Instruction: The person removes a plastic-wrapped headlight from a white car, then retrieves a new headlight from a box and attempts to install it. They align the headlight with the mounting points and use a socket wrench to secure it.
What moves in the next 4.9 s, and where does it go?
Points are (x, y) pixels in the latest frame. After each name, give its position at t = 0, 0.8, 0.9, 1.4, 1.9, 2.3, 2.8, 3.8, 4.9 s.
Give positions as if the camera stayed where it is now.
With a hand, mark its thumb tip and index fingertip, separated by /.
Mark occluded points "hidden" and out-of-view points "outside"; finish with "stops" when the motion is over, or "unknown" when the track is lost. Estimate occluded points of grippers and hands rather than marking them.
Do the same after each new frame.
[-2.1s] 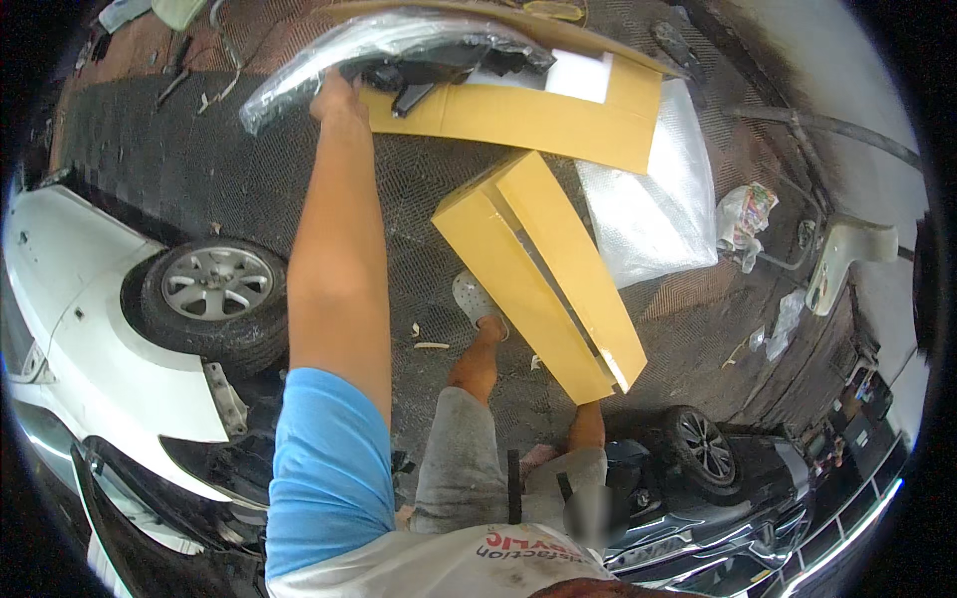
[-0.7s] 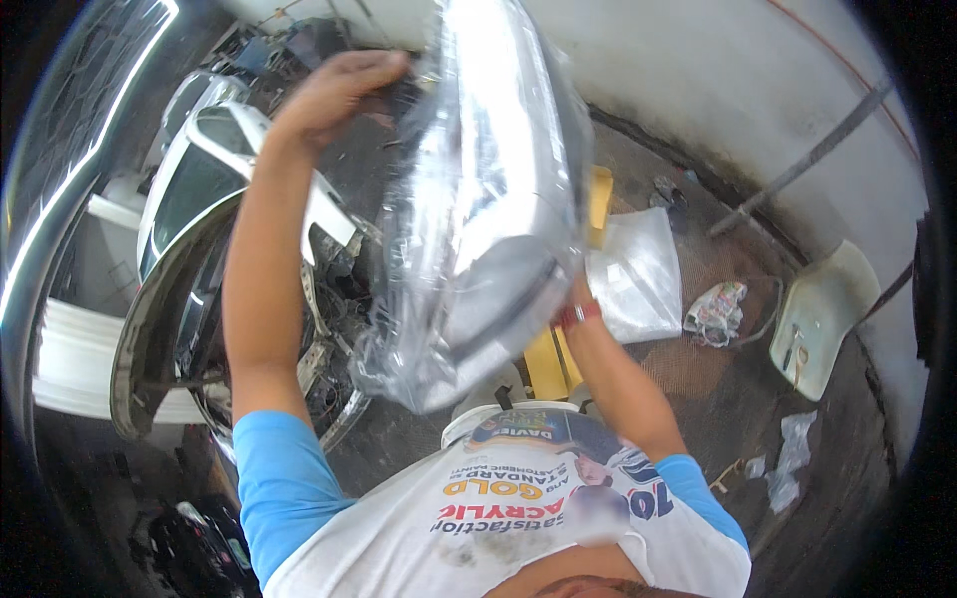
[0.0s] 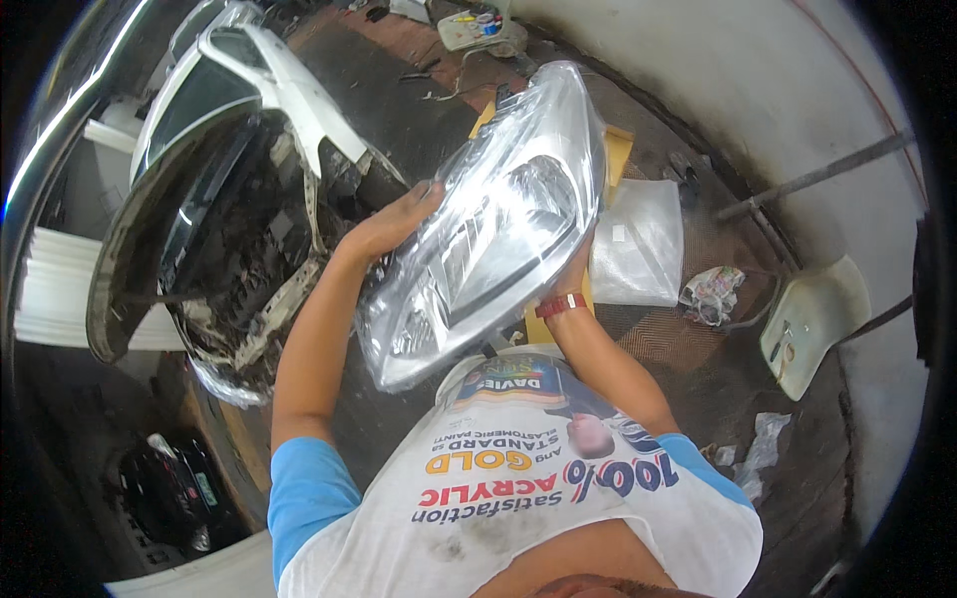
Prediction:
plastic-wrapped headlight assembly: (490, 232) (414, 275) (408, 283) (396, 297) (400, 270) (431, 234) (441, 208) (375, 230) (370, 219)
left hand: (440, 186)/(426, 186) (357, 241)/(377, 245) (358, 252)/(372, 255) (348, 278)/(358, 277) (363, 280)/(349, 260) (393, 255)/(370, 234) (424, 254)/(373, 238) (362, 283)/(327, 266) (362, 248)/(337, 242)
right hand: (599, 216)/(556, 197) (495, 246)/(478, 238) (488, 252)/(471, 243) (460, 256)/(447, 249) (471, 230)/(452, 234) (498, 209)/(474, 214) (491, 193)/(470, 204) (412, 204)/(403, 223) (401, 196)/(405, 223)

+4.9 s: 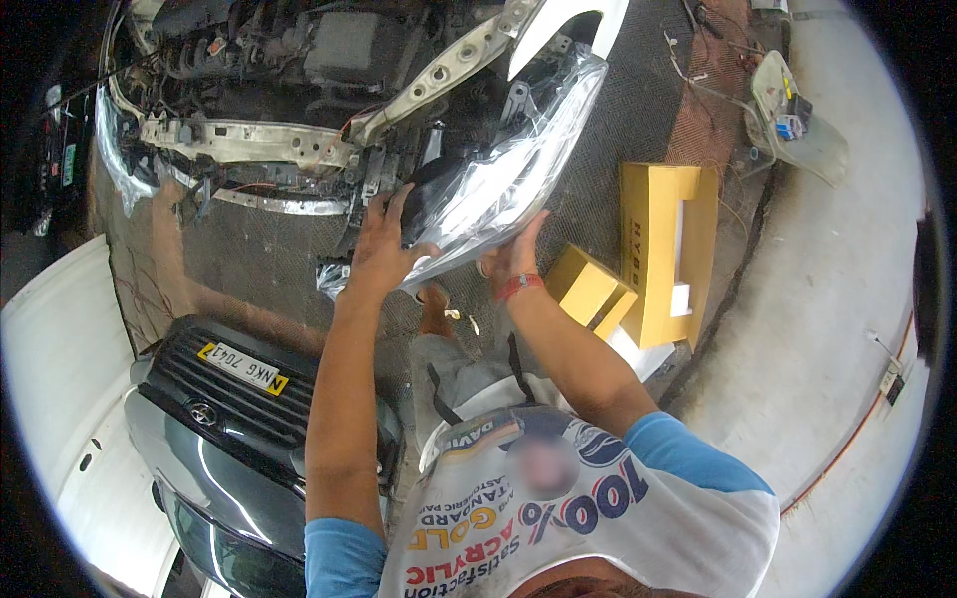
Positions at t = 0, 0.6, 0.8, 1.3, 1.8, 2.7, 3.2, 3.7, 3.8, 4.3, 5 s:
plastic-wrapped headlight assembly: (481, 187) (478, 168) (478, 164) (486, 153) (484, 149) (466, 146) (464, 142) (451, 133) (451, 132) (437, 122) (426, 103)
left hand: (433, 252)/(406, 185) (416, 231)/(394, 169) (417, 227)/(394, 167) (421, 212)/(400, 154) (411, 204)/(390, 147) (333, 210)/(301, 222) (307, 215)/(335, 213) (294, 211)/(315, 211) (292, 213)/(315, 211) (292, 225)/(317, 209) (303, 210)/(331, 200)
right hand: (546, 211)/(503, 207) (525, 206)/(491, 218) (529, 201)/(496, 210) (531, 192)/(511, 196) (528, 189)/(500, 194) (521, 178)/(504, 190) (513, 179)/(496, 190) (499, 178)/(489, 187) (501, 174)/(490, 185) (507, 158)/(496, 170) (529, 129)/(497, 117)

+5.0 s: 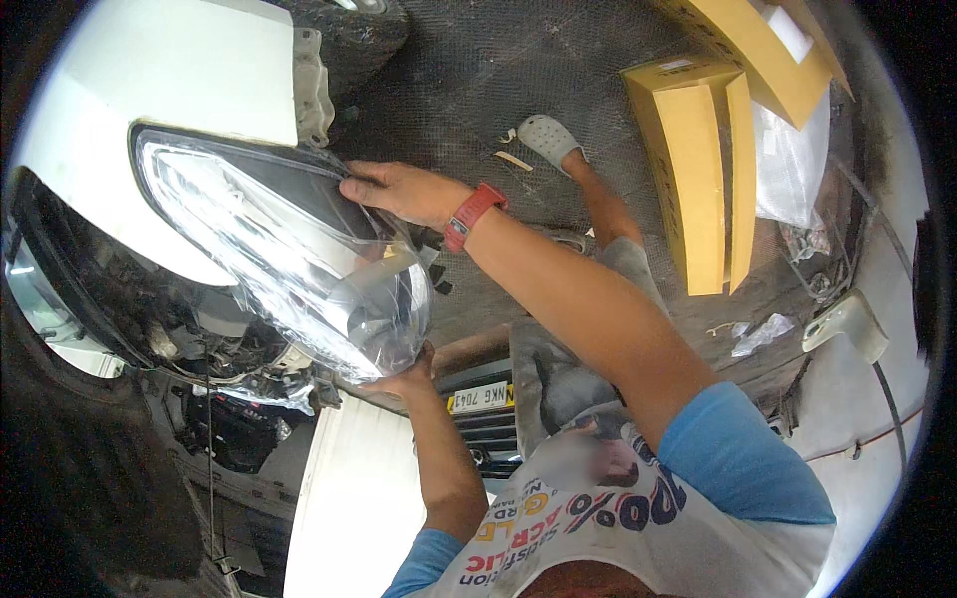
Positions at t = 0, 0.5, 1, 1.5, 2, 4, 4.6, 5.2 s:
plastic-wrapped headlight assembly: (299, 251) (288, 253) (288, 251) (286, 254) (294, 233) (309, 230) (353, 217) (307, 238)
right hand: (340, 185)/(336, 179) (312, 140)/(307, 134) (305, 151)/(319, 116) (305, 154)/(313, 119) (330, 220)/(343, 169) (335, 150)/(350, 143) (359, 120)/(373, 132) (350, 147)/(348, 167)

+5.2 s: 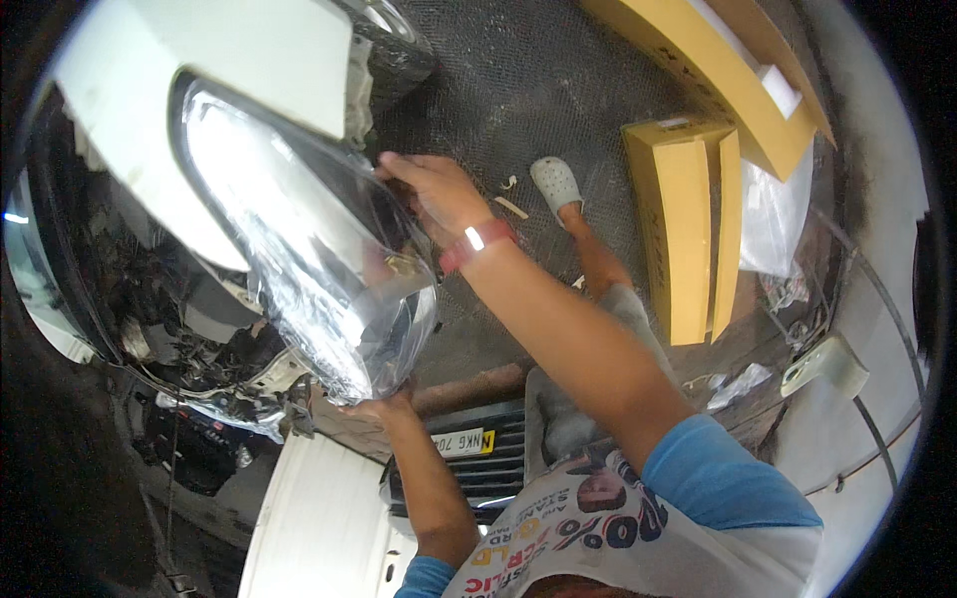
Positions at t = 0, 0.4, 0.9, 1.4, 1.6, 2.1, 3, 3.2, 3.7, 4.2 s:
plastic-wrapped headlight assembly: (317, 247) (293, 269) (335, 236) (384, 232) (387, 224) (384, 216) (348, 231) (344, 231) (347, 226) (340, 233)
left hand: (334, 401)/(351, 345) (340, 387)/(350, 356) (352, 415)/(360, 366) (357, 410)/(383, 378) (361, 404)/(387, 375) (207, 262)/(190, 249) (199, 219)/(222, 203) (202, 214)/(220, 202) (207, 213)/(225, 203) (202, 227)/(224, 209)
right hand: (386, 157)/(377, 177) (344, 174)/(341, 179) (390, 169)/(386, 177) (397, 111)/(390, 135) (394, 104)/(399, 131) (394, 110)/(385, 134) (405, 112)/(398, 141) (405, 116)/(394, 150) (411, 99)/(401, 149) (407, 131)/(412, 174)

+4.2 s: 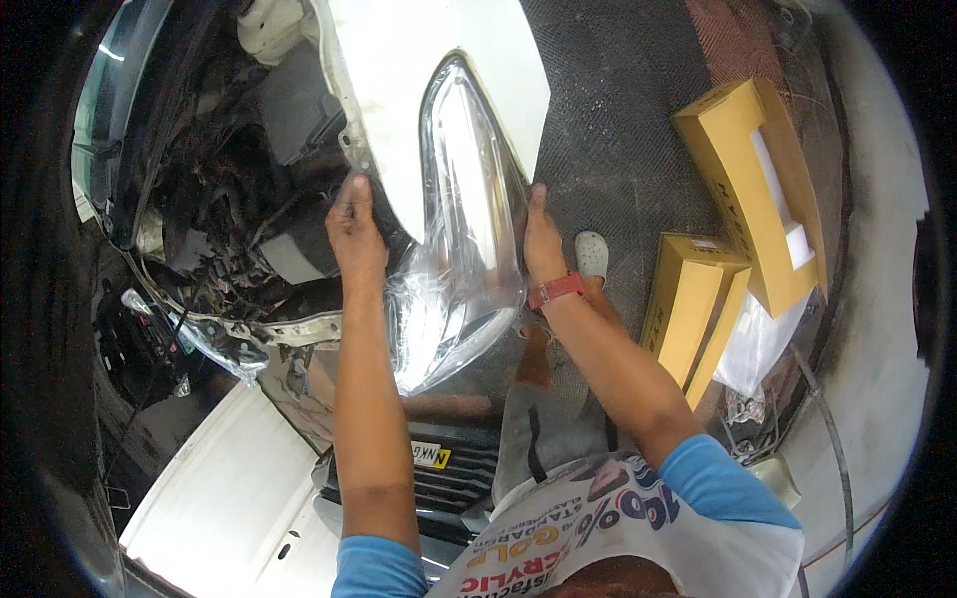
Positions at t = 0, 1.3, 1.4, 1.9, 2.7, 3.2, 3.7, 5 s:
left hand: (360, 176)/(373, 169) (354, 176)/(371, 171) (353, 176)/(370, 173) (421, 359)/(369, 346) (460, 370)/(385, 351) (469, 369)/(399, 351) (456, 367)/(392, 345) (374, 397)/(398, 361)
right hand: (543, 186)/(516, 214) (514, 192)/(502, 195) (513, 193)/(499, 201) (518, 183)/(496, 198) (527, 177)/(501, 191) (528, 189)/(504, 210) (534, 187)/(507, 202) (545, 168)/(510, 187)

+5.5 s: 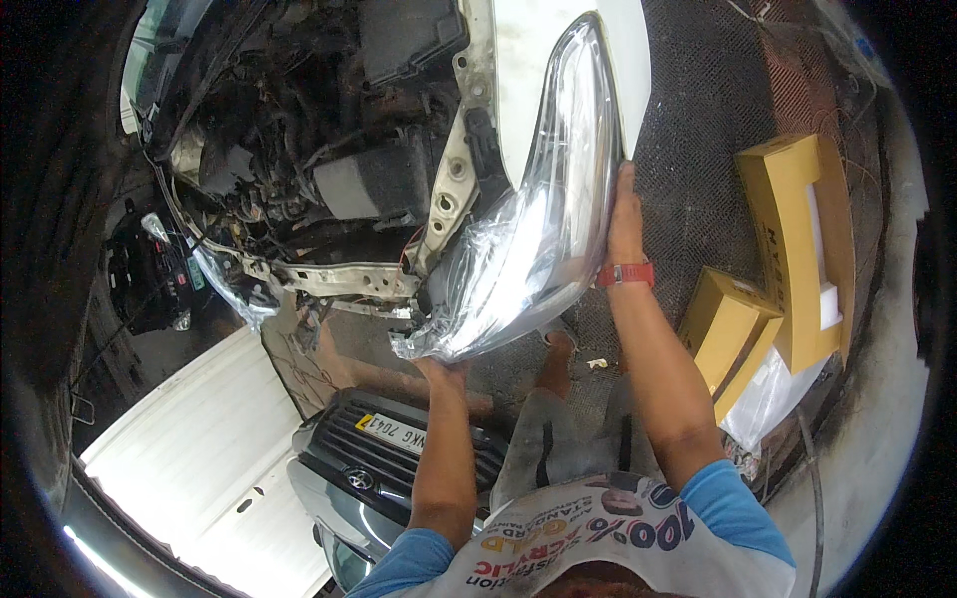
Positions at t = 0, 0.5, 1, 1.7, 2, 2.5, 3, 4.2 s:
plastic-wrapped headlight assembly: (538, 217) (539, 212) (534, 212) (534, 214) (524, 207) (520, 209) (535, 215) (494, 292)
right hand: (627, 167)/(590, 177) (630, 167)/(590, 181) (627, 164)/(588, 189) (629, 159)/(590, 182) (622, 157)/(591, 178) (610, 179)/(598, 177) (627, 156)/(611, 175) (496, 143)/(494, 95)

